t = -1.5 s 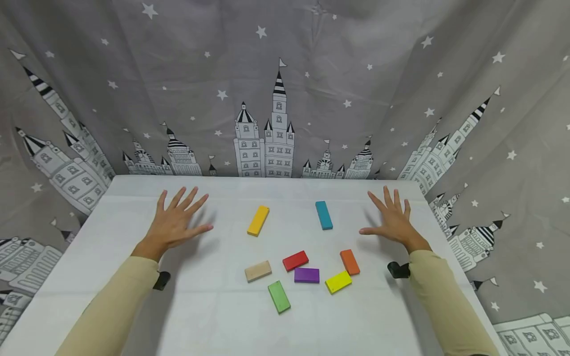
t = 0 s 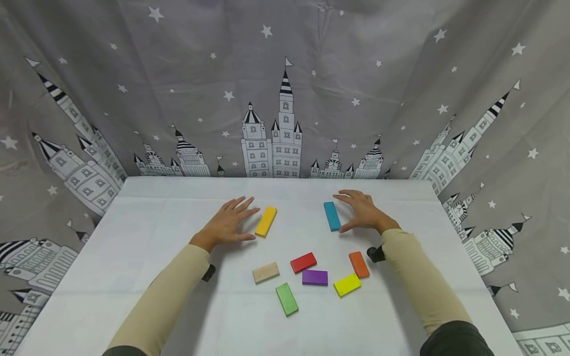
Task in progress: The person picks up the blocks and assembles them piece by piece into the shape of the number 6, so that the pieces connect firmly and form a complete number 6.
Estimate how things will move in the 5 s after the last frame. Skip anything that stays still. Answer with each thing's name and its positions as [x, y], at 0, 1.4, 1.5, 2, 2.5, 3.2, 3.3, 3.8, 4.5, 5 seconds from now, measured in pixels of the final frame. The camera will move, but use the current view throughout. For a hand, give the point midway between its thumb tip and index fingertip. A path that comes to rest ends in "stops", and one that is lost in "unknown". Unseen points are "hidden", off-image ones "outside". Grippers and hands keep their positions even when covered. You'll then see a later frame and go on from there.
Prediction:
blue block: [332, 216] [332, 216] [332, 216] [332, 216] [331, 216] [328, 215] [326, 215] [319, 212] [305, 206] [295, 202]
left hand: [247, 222] [259, 226] stops
right hand: [325, 212] [318, 214] [318, 214] [319, 214] [321, 215] [317, 214] [315, 213] [308, 210] [294, 206] [285, 202]

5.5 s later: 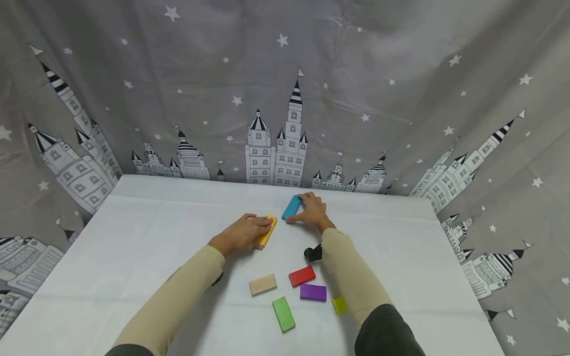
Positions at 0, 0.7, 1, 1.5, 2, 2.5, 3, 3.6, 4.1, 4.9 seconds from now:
blue block: [292, 208] [289, 206] [286, 206] [284, 206] [281, 205] [281, 204] [281, 203] [281, 201] [280, 201] [280, 208]
right hand: [281, 207] [280, 205] [277, 205] [276, 203] [273, 202] [272, 201] [272, 201] [272, 199] [273, 200] [279, 215]

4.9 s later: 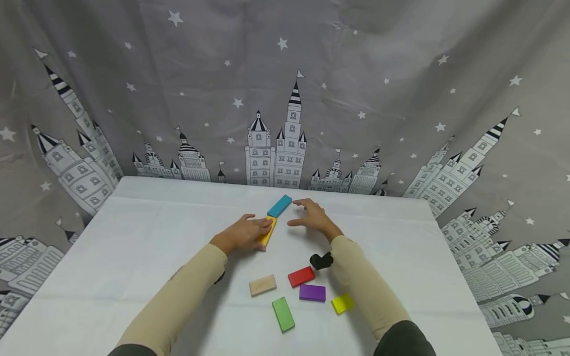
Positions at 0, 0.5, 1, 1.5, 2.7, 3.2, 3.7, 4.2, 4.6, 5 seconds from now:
red block: [301, 276] [301, 276] [301, 276] [303, 271] [303, 269] [291, 260] [285, 254] [279, 252] stops
right hand: [280, 212] [286, 239] [290, 262] [291, 269] [294, 270] [283, 261] [277, 254] [271, 251] stops

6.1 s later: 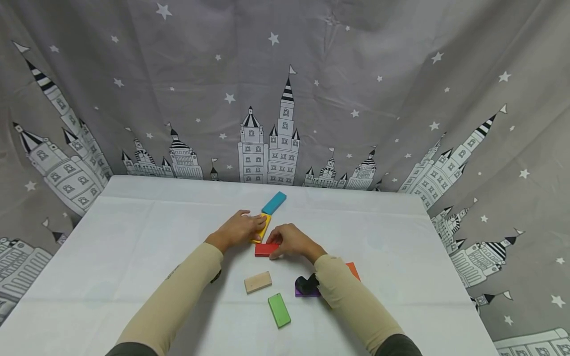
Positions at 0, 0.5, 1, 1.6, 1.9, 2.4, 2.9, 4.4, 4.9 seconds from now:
purple block: [304, 294] [304, 294] [304, 294] [304, 294] [304, 294] [311, 288] [309, 286] [300, 256] [294, 250]
right hand: [258, 250] [258, 250] [261, 249] [281, 262] [288, 275] [292, 288] [293, 288] [286, 258] [280, 250]

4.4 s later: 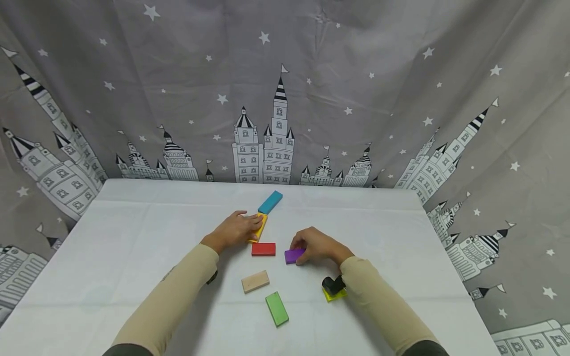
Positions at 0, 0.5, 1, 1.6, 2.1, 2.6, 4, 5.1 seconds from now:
purple block: [296, 255] [290, 249] stops
right hand: [283, 257] [276, 250] [274, 248] [273, 248] [273, 249] [273, 249] [319, 257] [334, 266]

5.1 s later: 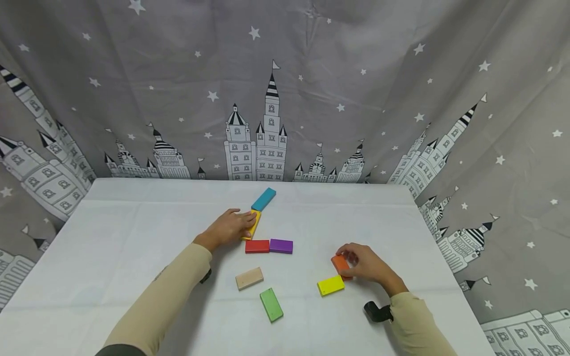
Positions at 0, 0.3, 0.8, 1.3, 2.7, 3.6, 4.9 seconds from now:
orange block: [342, 266] [340, 262] [336, 258] [323, 255] [304, 249] [305, 252] [302, 256]
right hand: [327, 263] [327, 261] [321, 258] [307, 254] [288, 249] [291, 253] [289, 257]

